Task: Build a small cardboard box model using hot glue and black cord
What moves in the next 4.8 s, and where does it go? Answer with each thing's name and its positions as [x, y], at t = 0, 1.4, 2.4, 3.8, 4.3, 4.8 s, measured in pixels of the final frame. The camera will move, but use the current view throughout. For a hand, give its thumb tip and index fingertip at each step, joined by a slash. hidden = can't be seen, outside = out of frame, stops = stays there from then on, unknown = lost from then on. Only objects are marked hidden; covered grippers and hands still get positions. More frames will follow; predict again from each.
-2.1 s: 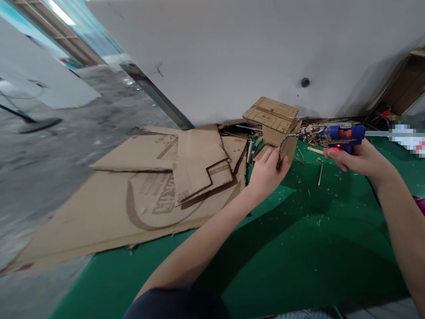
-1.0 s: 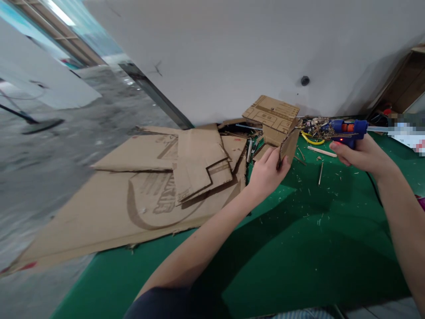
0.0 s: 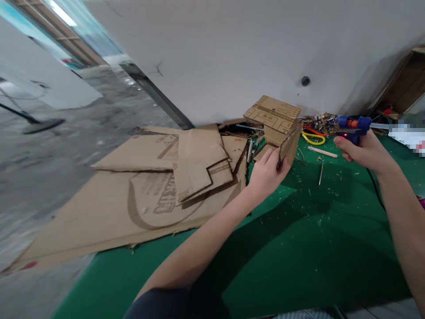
small cardboard box model: [277, 128] [277, 129] [277, 129] [279, 130] [281, 138] [281, 140]
blue hot glue gun: [347, 126] [343, 132] [339, 140] [350, 125] [355, 123] [364, 121]
left hand: [283, 157]/[284, 161] [284, 156]/[284, 159] [284, 156]/[285, 154] [283, 158]/[285, 158] [283, 158]/[277, 167] [283, 161]/[272, 165]
right hand: [326, 142]/[338, 144] [322, 149]/[339, 153] [321, 159]/[335, 164] [327, 141]/[344, 147] [333, 137]/[341, 144] [344, 134]/[347, 141]

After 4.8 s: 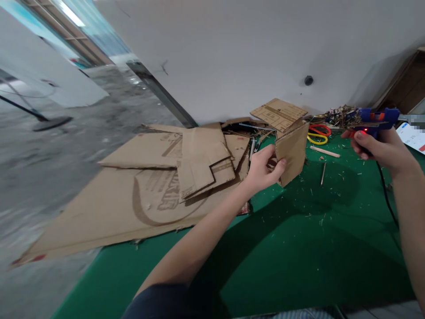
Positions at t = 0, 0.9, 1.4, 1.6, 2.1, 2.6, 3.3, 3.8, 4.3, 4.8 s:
blue hot glue gun: [369, 120] [369, 117] [332, 130] [318, 141] [319, 142] [318, 143] [316, 145] [314, 146] [313, 146] [310, 147]
left hand: [286, 159]/[275, 164] [267, 122]/[274, 119] [267, 126]/[273, 121] [269, 127]/[275, 123] [265, 131]/[269, 123] [263, 129]/[271, 122] [262, 129]/[268, 122] [257, 127]/[265, 121] [255, 130]/[263, 121] [257, 132]/[253, 116]
right hand: [347, 133]/[350, 140] [348, 130]/[348, 138] [310, 139]/[317, 136] [298, 153]/[308, 145] [297, 154]/[308, 147] [296, 155]/[307, 148] [296, 155]/[306, 148] [295, 156]/[306, 153] [294, 156]/[305, 155] [290, 158]/[303, 154]

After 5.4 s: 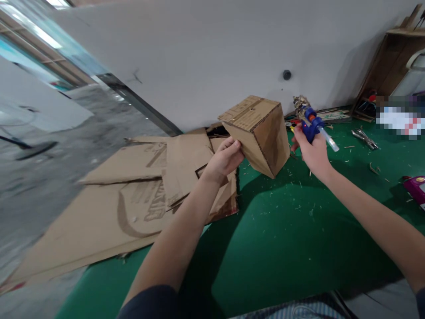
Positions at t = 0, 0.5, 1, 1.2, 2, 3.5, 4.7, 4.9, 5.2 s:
small cardboard box model: [259, 133] [258, 135] [258, 143] stops
blue hot glue gun: [309, 120] [309, 118] [304, 123] [303, 124] [304, 120] [288, 138] [287, 144] [290, 146] [290, 148]
left hand: [241, 144]/[245, 139] [234, 134]/[238, 132] [233, 136]/[234, 137] [223, 141]/[223, 136] [244, 110]/[253, 107] [245, 110]/[256, 109] [248, 112]/[256, 110] stops
right hand: [290, 125]/[293, 131] [290, 126]/[297, 123] [281, 138]/[291, 128] [282, 138]/[290, 129] [279, 138]/[287, 127] [269, 168]/[291, 161] [269, 166]/[293, 166] stops

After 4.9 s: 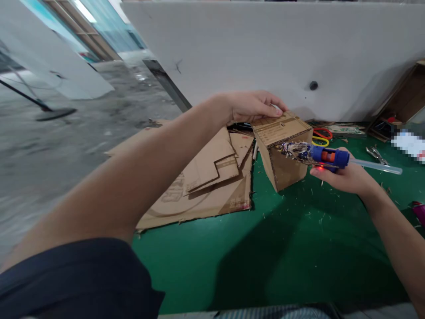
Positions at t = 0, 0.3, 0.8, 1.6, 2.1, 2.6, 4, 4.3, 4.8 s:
blue hot glue gun: [321, 157] [321, 159] [329, 154] [336, 148] [339, 145] [336, 145] [360, 126] [331, 138] [330, 140]
left hand: [282, 119]/[288, 117] [283, 120]/[288, 117] [283, 120]/[289, 117] [283, 119]/[289, 117] [281, 119]/[289, 117] [281, 118]/[287, 117] [289, 116]/[289, 115] [288, 114]/[294, 115] [263, 167]/[234, 129]
right hand: [302, 171]/[318, 174] [302, 174]/[320, 173] [308, 170]/[330, 172] unknown

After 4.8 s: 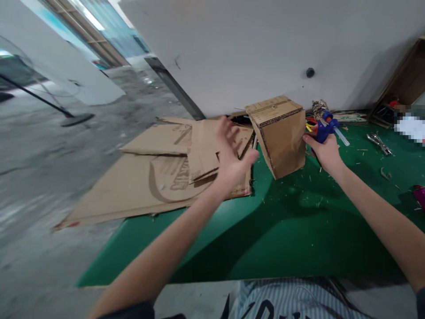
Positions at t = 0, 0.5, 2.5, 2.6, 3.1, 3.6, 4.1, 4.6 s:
blue hot glue gun: [323, 124] [330, 122] hidden [335, 116] [335, 117] [338, 115] [343, 113] [349, 112]
left hand: [254, 149]/[226, 114] [286, 155]/[259, 128] [285, 154]/[261, 125] stops

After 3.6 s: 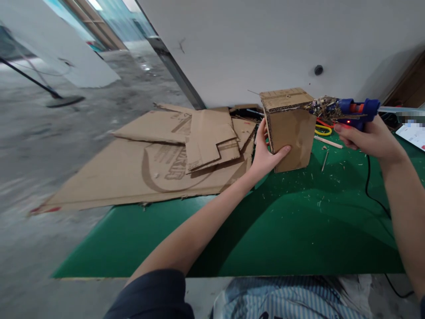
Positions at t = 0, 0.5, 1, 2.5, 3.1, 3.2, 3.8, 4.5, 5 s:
blue hot glue gun: [351, 111] [355, 109] [361, 108] [379, 101] [334, 118] [329, 118] [319, 125] [320, 127] [330, 122]
right hand: [329, 127]/[341, 134] [332, 127]/[342, 133] [334, 126]/[353, 133] [347, 120]/[356, 123] [312, 134]/[327, 144] [309, 135]/[324, 146] [298, 141]/[305, 144] [297, 145]/[316, 150] [309, 137]/[321, 145]

